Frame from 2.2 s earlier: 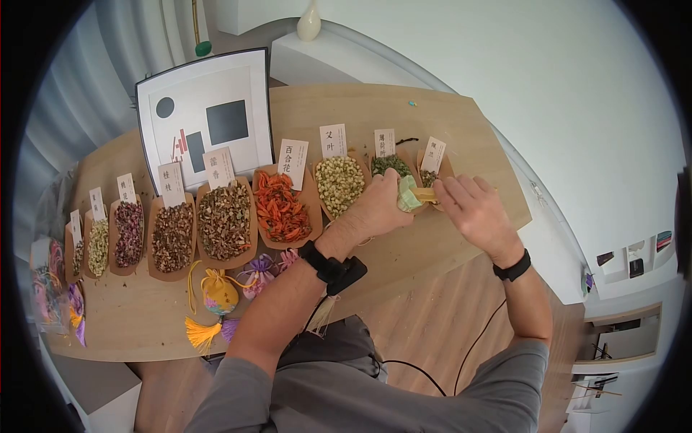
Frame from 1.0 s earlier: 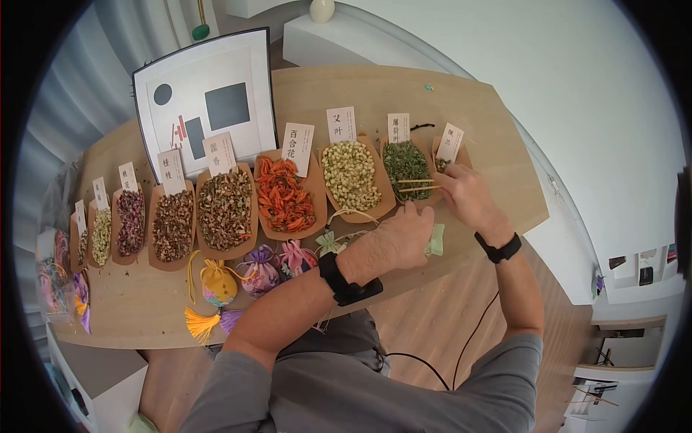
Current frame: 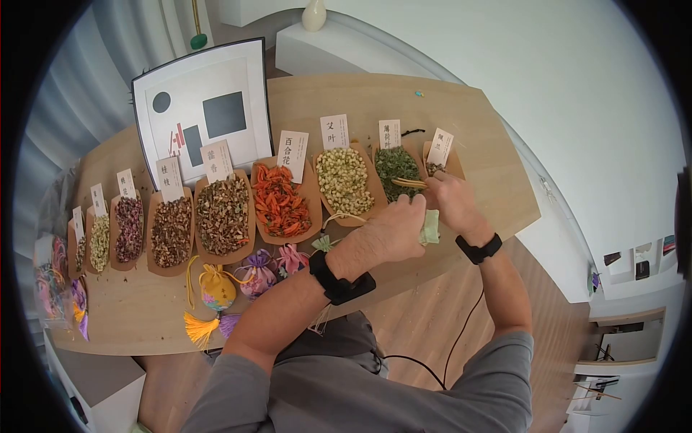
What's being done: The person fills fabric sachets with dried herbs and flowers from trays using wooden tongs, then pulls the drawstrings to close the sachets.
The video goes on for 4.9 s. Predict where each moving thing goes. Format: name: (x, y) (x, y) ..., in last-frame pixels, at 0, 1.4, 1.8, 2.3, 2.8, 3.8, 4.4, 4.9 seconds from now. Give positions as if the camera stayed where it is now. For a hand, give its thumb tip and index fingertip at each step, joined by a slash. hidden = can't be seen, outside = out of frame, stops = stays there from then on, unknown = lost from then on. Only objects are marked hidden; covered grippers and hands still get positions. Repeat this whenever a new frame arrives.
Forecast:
light green fabric sachet: (430, 227) (432, 234) (429, 237) (431, 238) (431, 240) (418, 186) (424, 202) (428, 231)
wooden tongs: (411, 183) (436, 181) (420, 189) (412, 198) (413, 185) (451, 182) (452, 168) (417, 177)
left hand: (416, 249)/(413, 213) (417, 251)/(417, 218) (413, 256)/(412, 222) (412, 256)/(412, 222) (412, 258)/(412, 223) (421, 207)/(404, 180) (419, 218)/(405, 188) (413, 252)/(410, 218)
right hand: (434, 196)/(434, 192) (453, 190)/(454, 190) (438, 195)/(440, 196) (435, 207)/(431, 198) (429, 199)/(431, 194) (479, 195)/(472, 181) (470, 182)/(469, 176) (435, 182)/(438, 184)

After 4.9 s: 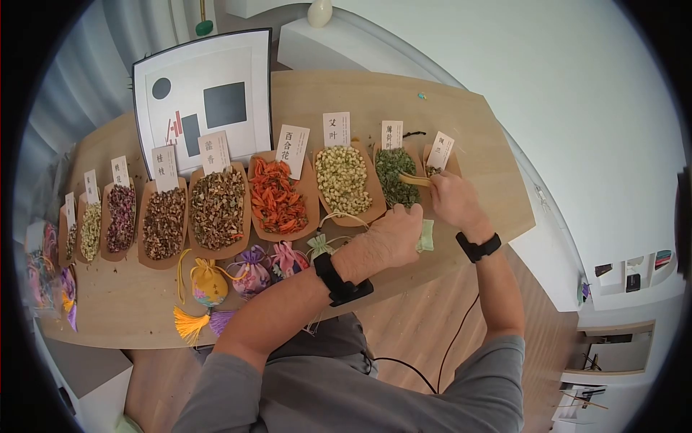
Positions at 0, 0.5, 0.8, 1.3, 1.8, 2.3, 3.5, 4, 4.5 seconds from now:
light green fabric sachet: (426, 235) (426, 235) (426, 237) (428, 234) (425, 200) (422, 192) (427, 239) (428, 239) (426, 213)
wooden tongs: (416, 180) (414, 200) (415, 184) (416, 182) (451, 176) (446, 193) (410, 189) (407, 182) (437, 177)
left hand: (410, 255)/(408, 220) (409, 254)/(407, 220) (408, 256)/(407, 222) (411, 253)/(410, 219) (421, 222)/(407, 193) (425, 211)/(409, 183) (408, 256)/(408, 223) (407, 256)/(408, 223) (415, 233)/(408, 202)
right hand: (435, 186)/(437, 188) (438, 208)/(432, 199) (438, 197)/(434, 186) (436, 196)/(435, 193) (472, 191)/(471, 187) (471, 200)/(465, 186) (431, 198)/(427, 190) (425, 196)/(426, 190) (457, 192)/(456, 188)

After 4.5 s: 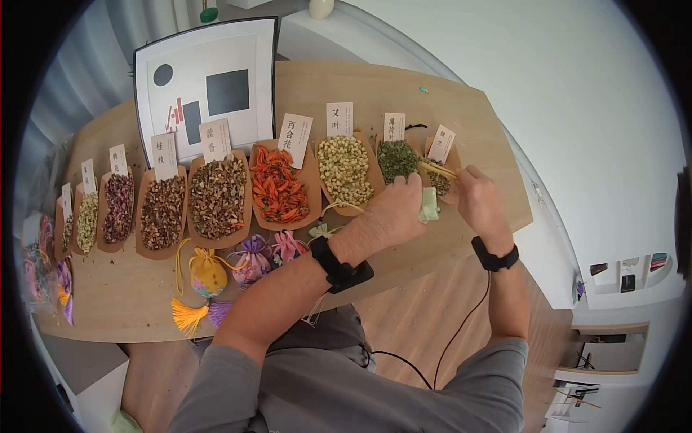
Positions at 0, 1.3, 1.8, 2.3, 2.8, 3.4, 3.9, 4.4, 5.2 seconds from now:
light green fabric sachet: (428, 205) (430, 230) (426, 231) (428, 228) (426, 190) (424, 184) (427, 228) stops
wooden tongs: (439, 169) (429, 193) (416, 173) (416, 173) (450, 168) (457, 165) (428, 175) (417, 191) (422, 190)
left hand: (417, 225)/(410, 193) (412, 246)/(413, 212) (406, 247)/(408, 214) (408, 245)/(410, 213) (423, 214)/(410, 183) (423, 201)/(408, 173) (410, 243)/(409, 213) unknown
right hand: (458, 185)/(458, 180) (452, 198)/(446, 186) (438, 185)/(431, 170) (432, 183)/(434, 181) (470, 183)/(467, 177) (473, 185)/(471, 174) (443, 190)/(445, 192) (436, 201)/(438, 199) (437, 200)/(442, 203)

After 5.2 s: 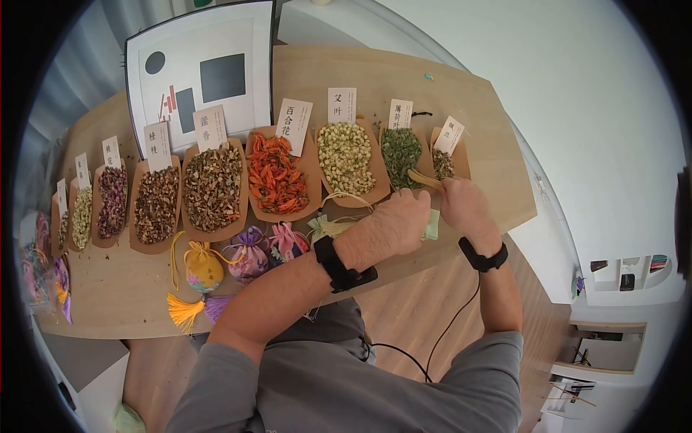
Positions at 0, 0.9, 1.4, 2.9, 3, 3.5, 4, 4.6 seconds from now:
light green fabric sachet: (431, 225) (436, 210) (432, 172) (247, 265) (158, 307) (137, 285) (160, 271) (162, 272)
wooden tongs: (427, 181) (427, 171) (467, 180) (450, 178) (439, 190) (317, 185) (221, 198) (267, 186)
left hand: (410, 241)/(412, 206) (419, 230)/(417, 198) (430, 194)/(415, 163) (316, 296)/(268, 233) (234, 315)/(170, 265) (165, 278)/(124, 260) (184, 269)/(140, 254) (192, 301)/(154, 251)
right hand: (442, 191)/(447, 194) (445, 192)/(447, 185) (489, 197)/(490, 192) (460, 201)/(468, 188) (454, 213)/(457, 199) (345, 202)/(339, 188) (232, 216)/(207, 186) (189, 288)/(177, 278)

